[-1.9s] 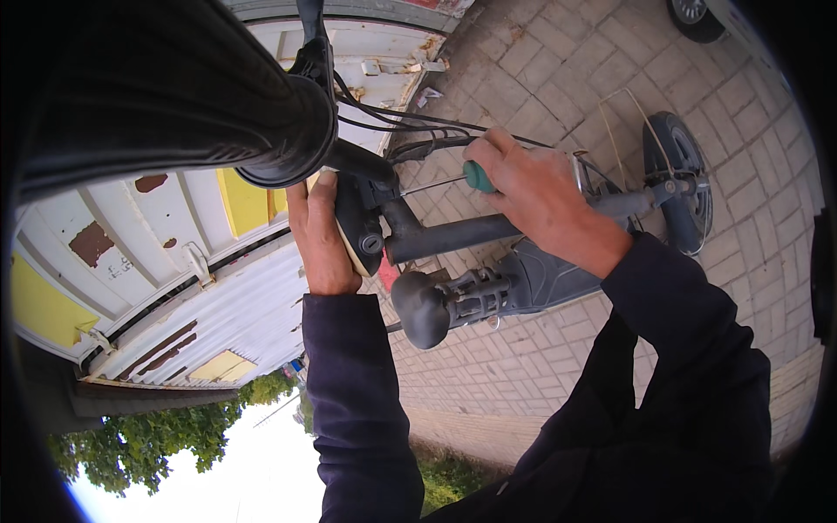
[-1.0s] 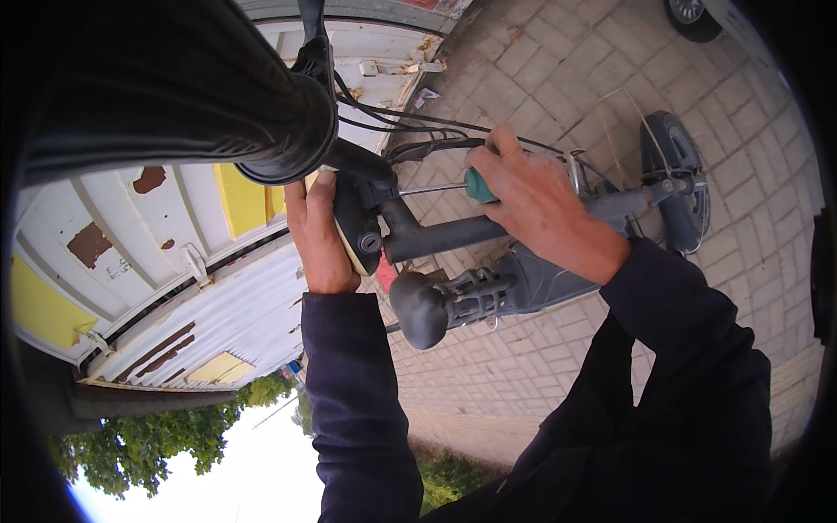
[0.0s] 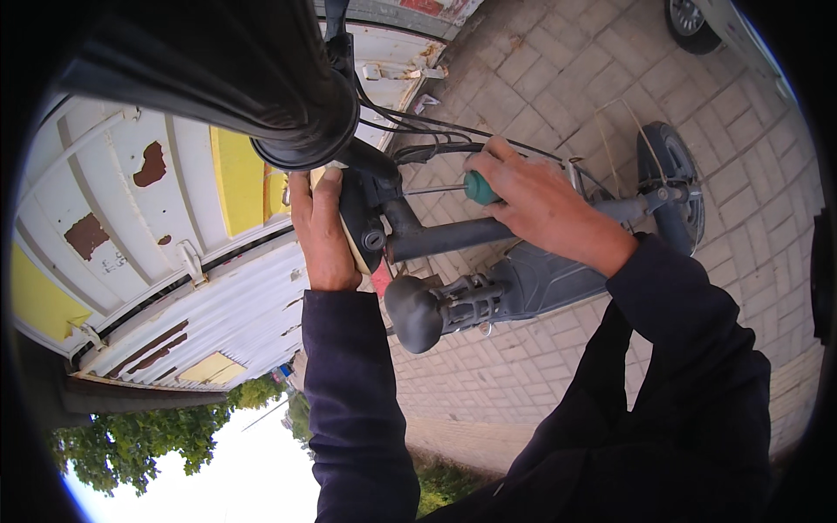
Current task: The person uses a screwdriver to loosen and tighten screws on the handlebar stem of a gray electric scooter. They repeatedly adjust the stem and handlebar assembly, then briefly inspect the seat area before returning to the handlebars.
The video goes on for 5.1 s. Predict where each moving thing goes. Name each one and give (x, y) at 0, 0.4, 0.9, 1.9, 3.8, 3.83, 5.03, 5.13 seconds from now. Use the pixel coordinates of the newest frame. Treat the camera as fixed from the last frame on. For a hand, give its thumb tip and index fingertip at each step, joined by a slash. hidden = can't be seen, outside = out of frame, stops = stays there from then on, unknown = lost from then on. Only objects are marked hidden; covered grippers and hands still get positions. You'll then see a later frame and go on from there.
green-handled screwdriver: (469, 187) (470, 186) (482, 182) (485, 184) (480, 175) (482, 175) (496, 175) (495, 175)
left hand: (332, 168)/(324, 144) (335, 169)/(328, 148) (346, 161)/(329, 143) (353, 167)/(330, 149) (490, 202)/(469, 172) (491, 202)/(470, 171) (506, 202)/(495, 172) (506, 201)/(497, 171)
right hand: (496, 206)/(482, 171) (492, 207)/(476, 166) (496, 202)/(487, 166) (492, 203)/(478, 158) (501, 200)/(476, 169) (501, 197)/(479, 166) (512, 201)/(492, 163) (517, 204)/(489, 163)

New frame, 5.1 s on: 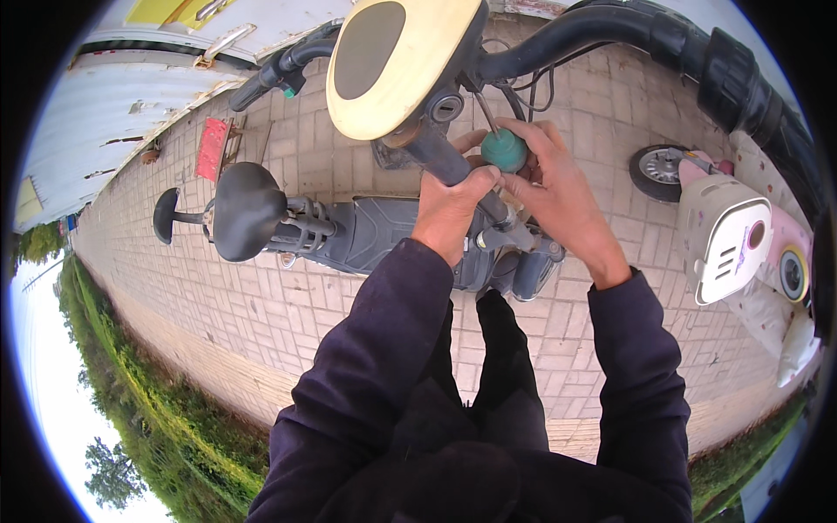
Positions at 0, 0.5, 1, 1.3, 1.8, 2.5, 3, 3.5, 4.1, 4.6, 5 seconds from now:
right hand: (497, 180)/(503, 130) (495, 166)/(507, 129) (498, 163)/(511, 124) (489, 159)/(512, 126) (491, 164)/(507, 127) (500, 162)/(517, 120) (500, 160)/(517, 126) (497, 170)/(507, 129) (502, 178)/(510, 135) (504, 172)/(511, 138) (499, 180)/(509, 140)

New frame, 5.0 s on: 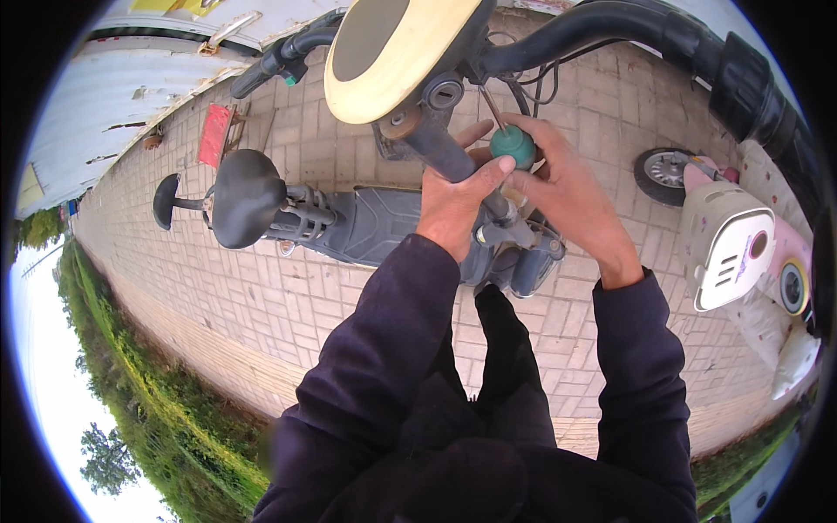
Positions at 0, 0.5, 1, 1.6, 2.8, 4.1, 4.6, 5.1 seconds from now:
green-handled screwdriver: (509, 139) (515, 134) (510, 133) (529, 128) (544, 129) stops
left hand: (514, 162)/(488, 127) (513, 164)/(491, 129) (515, 161)/(490, 125) (523, 160)/(499, 128) (530, 160)/(522, 130) (532, 160)/(519, 139) stops
right hand: (501, 175)/(513, 135) (505, 169)/(521, 132) (503, 163)/(521, 125) (516, 153)/(540, 121) (524, 158)/(541, 115) (523, 165)/(534, 122) (530, 166)/(542, 122) (536, 159)/(541, 114)

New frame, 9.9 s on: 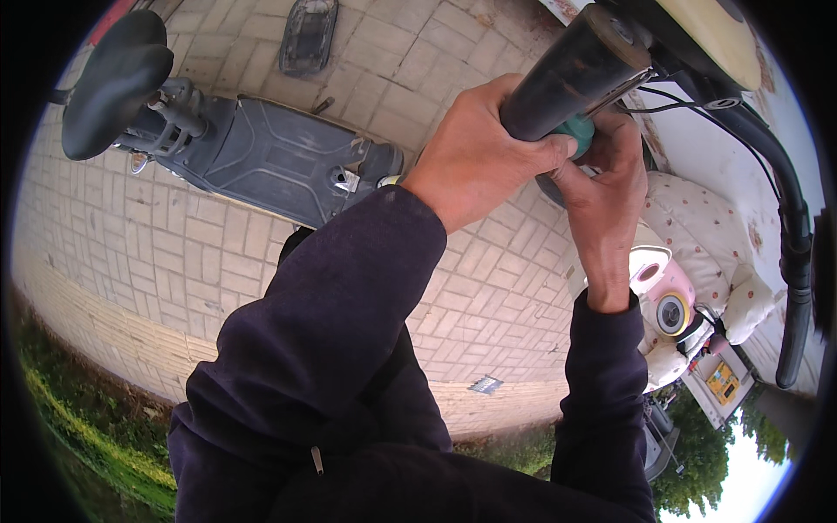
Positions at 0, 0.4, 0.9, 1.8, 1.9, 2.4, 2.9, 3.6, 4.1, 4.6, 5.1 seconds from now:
green-handled screwdriver: (581, 127) (579, 126) (581, 130) (530, 202) (493, 217) (396, 205) (468, 95) (476, 73) (470, 52) (468, 56) (477, 71)
left hand: (570, 149)/(555, 116) (569, 151)/(554, 117) (571, 150)/(558, 116) (505, 96)/(495, 58) (441, 54)/(449, 44) (394, 163)/(405, 154) (436, 16)/(434, 7) unknown
right hand: (547, 148)/(575, 110) (548, 148)/(581, 105) (548, 149)/(580, 107) (508, 230)/(514, 186) (478, 246)/(478, 199) (375, 222)/(385, 172) (499, 95)/(452, 62) (524, 93)/(471, 42) (512, 86)/(479, 25) (525, 94)/(509, 23) (530, 100)/(508, 60)

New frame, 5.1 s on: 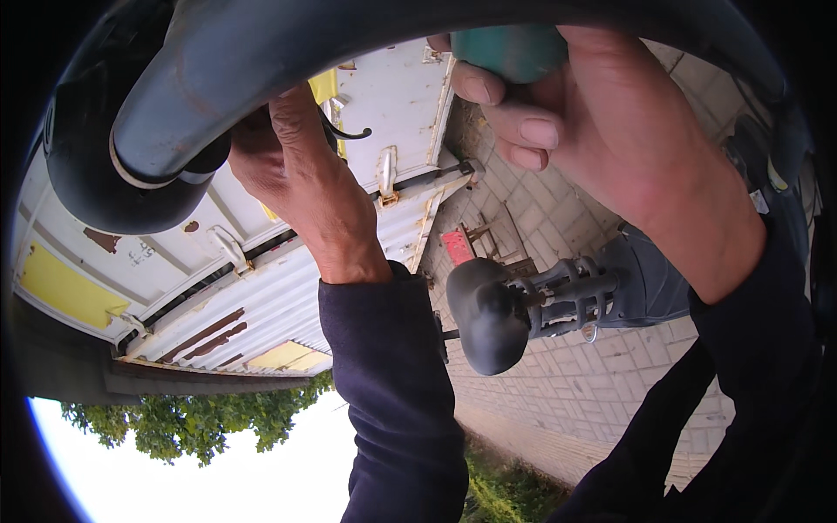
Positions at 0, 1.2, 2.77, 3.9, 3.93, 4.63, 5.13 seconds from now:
green-handled screwdriver: (510, 50) hidden (504, 45) (486, 36) (480, 41) (510, 72) (502, 58)
left hand: (284, 63)/(269, 47) (395, 81)/(322, 65) (375, 129)/(355, 103) (355, 125)/(340, 108) (359, 126)/(346, 110) (400, 132)/(388, 113) (393, 138)/(383, 126)
right hand: outside/(470, 4) outside/(517, 12) outside/(475, 22) (507, 2)/(487, 22) outside/(484, 26) (525, 17)/(488, 69) (490, 16)/(476, 44)

